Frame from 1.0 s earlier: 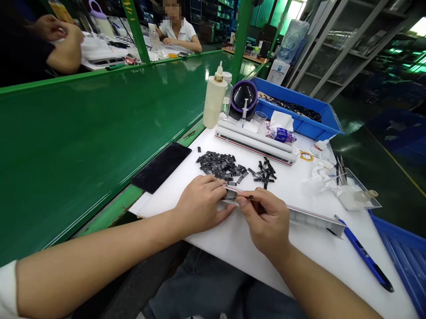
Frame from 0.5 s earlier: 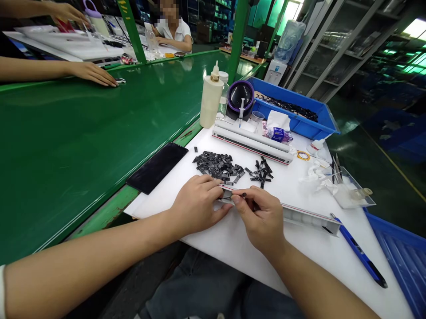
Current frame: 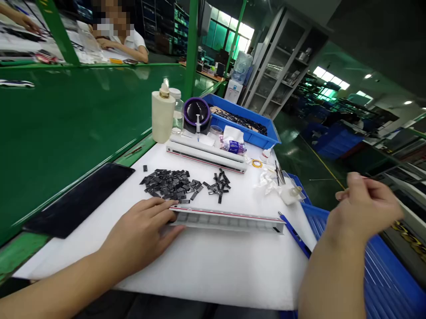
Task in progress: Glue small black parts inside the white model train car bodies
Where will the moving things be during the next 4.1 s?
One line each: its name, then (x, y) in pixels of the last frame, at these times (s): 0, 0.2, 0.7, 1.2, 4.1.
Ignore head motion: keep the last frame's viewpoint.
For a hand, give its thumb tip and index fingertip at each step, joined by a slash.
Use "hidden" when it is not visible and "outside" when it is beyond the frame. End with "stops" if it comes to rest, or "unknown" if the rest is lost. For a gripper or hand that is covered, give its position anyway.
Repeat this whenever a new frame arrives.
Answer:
white model train car body with red stripe: (223, 219) (224, 219) (226, 220) (214, 217) hidden
blue tray with clear plastic insert: (379, 275) (379, 275) (379, 275) (379, 275) (355, 264)
left hand: (181, 224)/(175, 220) (180, 225)/(174, 220) (181, 225)/(173, 223) (172, 228)/(173, 217) unknown
right hand: (342, 176)/(342, 181) (326, 179)/(325, 182) (315, 180)/(314, 178) (243, 206)/(238, 202) (385, 310)/(386, 314)

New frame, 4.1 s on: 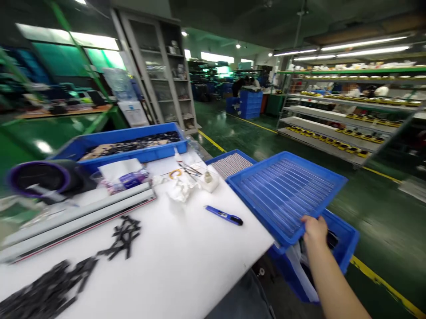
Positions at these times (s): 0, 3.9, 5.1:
white model train car body with red stripe: hidden (257, 211) outside
right hand: (306, 208)/(309, 209) (275, 223)/(274, 220) (203, 282)/(200, 287)

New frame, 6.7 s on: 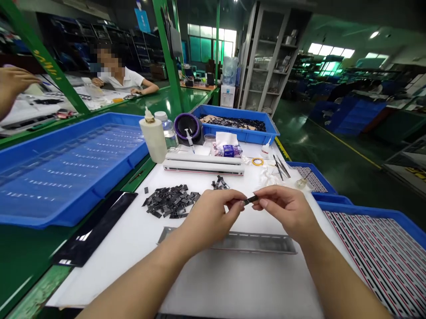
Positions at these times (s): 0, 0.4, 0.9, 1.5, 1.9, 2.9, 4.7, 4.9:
small black plastic strip: (251, 200) (256, 210) (260, 215) (248, 208) (244, 205) (249, 199) (274, 249) (267, 237)
small black rectangular piece: hidden hidden hidden hidden (273, 197) (253, 216) stops
left hand: (242, 204)/(248, 206) (248, 212)/(257, 219) (254, 217)/(261, 224) (253, 207)/(253, 217) (250, 205)/(250, 213) (248, 199)/(240, 197) unknown
right hand: (257, 201)/(252, 197) (262, 202)/(259, 202) (266, 206)/(264, 207) (257, 216)/(249, 216) (274, 194)/(273, 199) (257, 204)/(256, 197) (279, 243)/(273, 232) (262, 210)/(263, 216)

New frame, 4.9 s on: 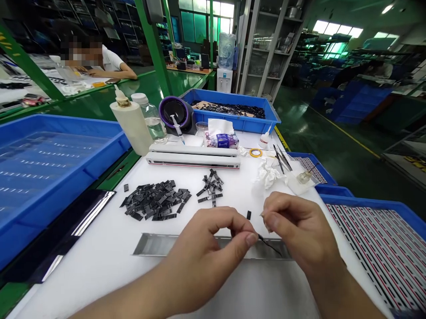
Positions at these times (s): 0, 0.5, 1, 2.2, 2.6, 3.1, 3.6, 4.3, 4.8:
white model train car body with red stripe: (216, 246) (210, 247) (221, 257) (201, 261) (211, 264) (213, 268) stops
small black plastic strip: (266, 244) (242, 208) (242, 208) (242, 208) (242, 208) (241, 208) (242, 211) (264, 200) (272, 217)
left hand: (252, 230)/(255, 244) (254, 241)/(259, 250) (264, 260)/(263, 232) (246, 283)/(254, 244) (257, 263)/(252, 238) (246, 210)/(246, 204) (244, 211)/(244, 204) (262, 207)/(255, 207) (267, 221)/(270, 227)
right hand: (261, 216)/(262, 225) (259, 192)/(260, 201) (278, 189)/(274, 193) (269, 197)/(263, 198) (252, 203)/(244, 204) (263, 198)/(256, 201) (265, 197)/(257, 198) (274, 196)/(269, 194) (279, 204)/(274, 212)

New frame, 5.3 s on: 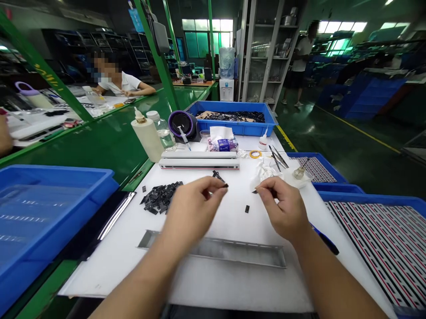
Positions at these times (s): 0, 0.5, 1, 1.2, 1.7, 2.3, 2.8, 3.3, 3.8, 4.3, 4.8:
small black plastic strip: hidden hidden (223, 190) (247, 196) (261, 199) (225, 184) (252, 184) (256, 185) (292, 230) (287, 220) (298, 248)
small black piece with slot: (256, 191) (254, 210) stops
left hand: (223, 188)/(222, 191) (207, 191)/(204, 195) (218, 193)/(217, 200) (241, 200)/(240, 209) (254, 205)/(256, 210) (227, 187)/(227, 185) (251, 182)/(240, 183) (253, 187)/(248, 191) (288, 241)/(284, 251) (284, 227)/(287, 242) (294, 249)/(294, 260)
right hand: (259, 189)/(258, 196) (255, 196)/(254, 201) (251, 194)/(248, 195) (254, 190)/(248, 187) (267, 194)/(262, 193) (265, 207)/(260, 210) (261, 190)/(256, 185) (262, 189)/(258, 182) (310, 233)/(301, 216) (306, 221)/(297, 212) (318, 251)/(305, 234)

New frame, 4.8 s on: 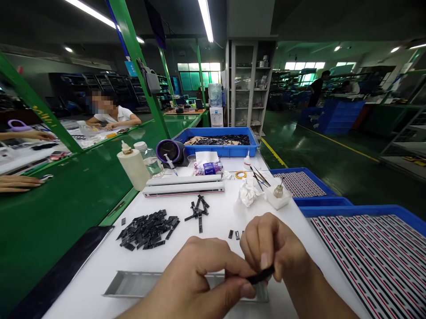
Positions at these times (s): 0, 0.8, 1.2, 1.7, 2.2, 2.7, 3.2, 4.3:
small black plastic strip: (260, 276) (225, 233) (223, 237) (221, 241) (224, 234) (234, 239) (223, 224) (233, 217)
left hand: (256, 276)/(259, 290) (230, 234)/(230, 242) (229, 239)/(231, 243) (226, 242)/(230, 246) (224, 241)/(231, 245) (227, 242)/(237, 250) (225, 224)/(226, 229) (233, 223)/(232, 224)
right hand: (275, 276)/(266, 259) (228, 235)/(223, 236) (227, 239)/(222, 240) (226, 242)/(221, 243) (228, 232)/(226, 231) (238, 234)/(237, 233) (232, 229)/(226, 232) (237, 215)/(240, 220)

